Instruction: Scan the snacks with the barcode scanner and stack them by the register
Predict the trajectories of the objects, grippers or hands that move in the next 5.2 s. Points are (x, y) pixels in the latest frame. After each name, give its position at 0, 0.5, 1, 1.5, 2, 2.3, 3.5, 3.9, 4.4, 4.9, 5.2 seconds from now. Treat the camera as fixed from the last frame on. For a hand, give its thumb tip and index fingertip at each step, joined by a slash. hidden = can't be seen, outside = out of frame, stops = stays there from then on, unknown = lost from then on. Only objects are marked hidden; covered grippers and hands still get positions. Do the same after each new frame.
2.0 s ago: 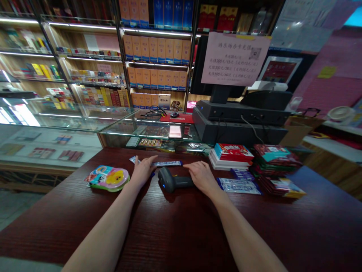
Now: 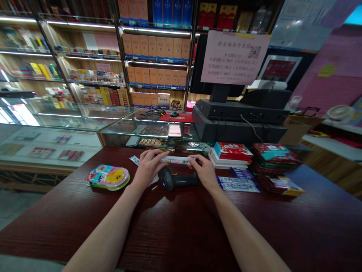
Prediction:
blue and white snack stick packet: (175, 159) (174, 157) (165, 152) (161, 152) (159, 152) (158, 152) (157, 151) (158, 151) (161, 151) (169, 153) (172, 156)
black handheld barcode scanner: (173, 180) (173, 180) (173, 180) (174, 180) (174, 179) (178, 173) (180, 170) (176, 177) (174, 180) stops
left hand: (166, 163)/(168, 152) (160, 159)/(162, 152) (153, 158)/(155, 150) (150, 158)/(150, 150) (148, 157)/(148, 150) (147, 156)/(147, 149) (147, 156)/(146, 149) (147, 156)/(147, 149) (149, 155)/(149, 148) (154, 156)/(156, 148) (158, 157)/(161, 151)
right hand: (189, 158)/(188, 158) (190, 160)/(188, 157) (186, 169)/(184, 162) (182, 191)/(177, 172) (181, 186)/(175, 172) (183, 182)/(178, 166) (186, 179)/(182, 166) (183, 185)/(177, 168) (180, 189)/(175, 173) (187, 163)/(185, 158) (190, 157)/(187, 156)

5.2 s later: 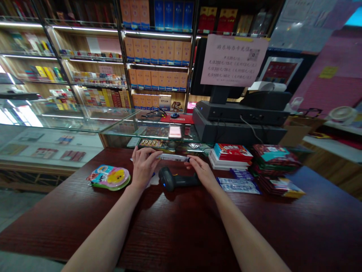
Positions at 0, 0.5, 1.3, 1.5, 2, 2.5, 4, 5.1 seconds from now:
blue and white snack stick packet: (172, 157) (174, 161) (175, 161) (176, 161) (178, 161) (187, 163) (238, 185) (243, 186)
left hand: (158, 158)/(161, 152) (163, 160)/(167, 155) (160, 160)/(163, 151) (161, 161)/(163, 152) (164, 163)/(166, 155) (170, 165)/(174, 156) (221, 186)/(223, 179) (225, 190)/(225, 184)
right hand: (190, 158)/(186, 157) (188, 161)/(184, 161) (187, 166)/(184, 159) (189, 166)/(186, 157) (193, 164)/(189, 158) (200, 165)/(197, 159) (254, 188)/(247, 183) (260, 192)/(252, 186)

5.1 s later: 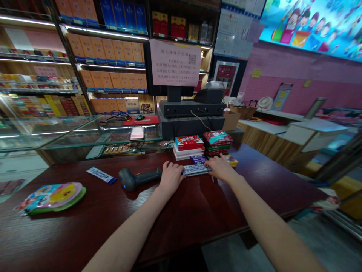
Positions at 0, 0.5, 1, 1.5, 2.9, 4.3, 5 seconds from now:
blue and white snack stick packet: (102, 175) (102, 175) (102, 175) (102, 175) (102, 175) (120, 166) (133, 158)
left hand: (184, 176)/(184, 171) (185, 177)/(184, 170) (183, 175)/(184, 170) (183, 174)/(183, 168) (112, 163)/(116, 161) (116, 177)/(117, 163) (117, 167)/(122, 152)
right hand: (211, 170)/(205, 167) (209, 171)/(204, 167) (209, 169)/(203, 167) (206, 169)/(200, 165) (153, 163)/(150, 163) (153, 162)/(149, 163) (150, 160)/(145, 149)

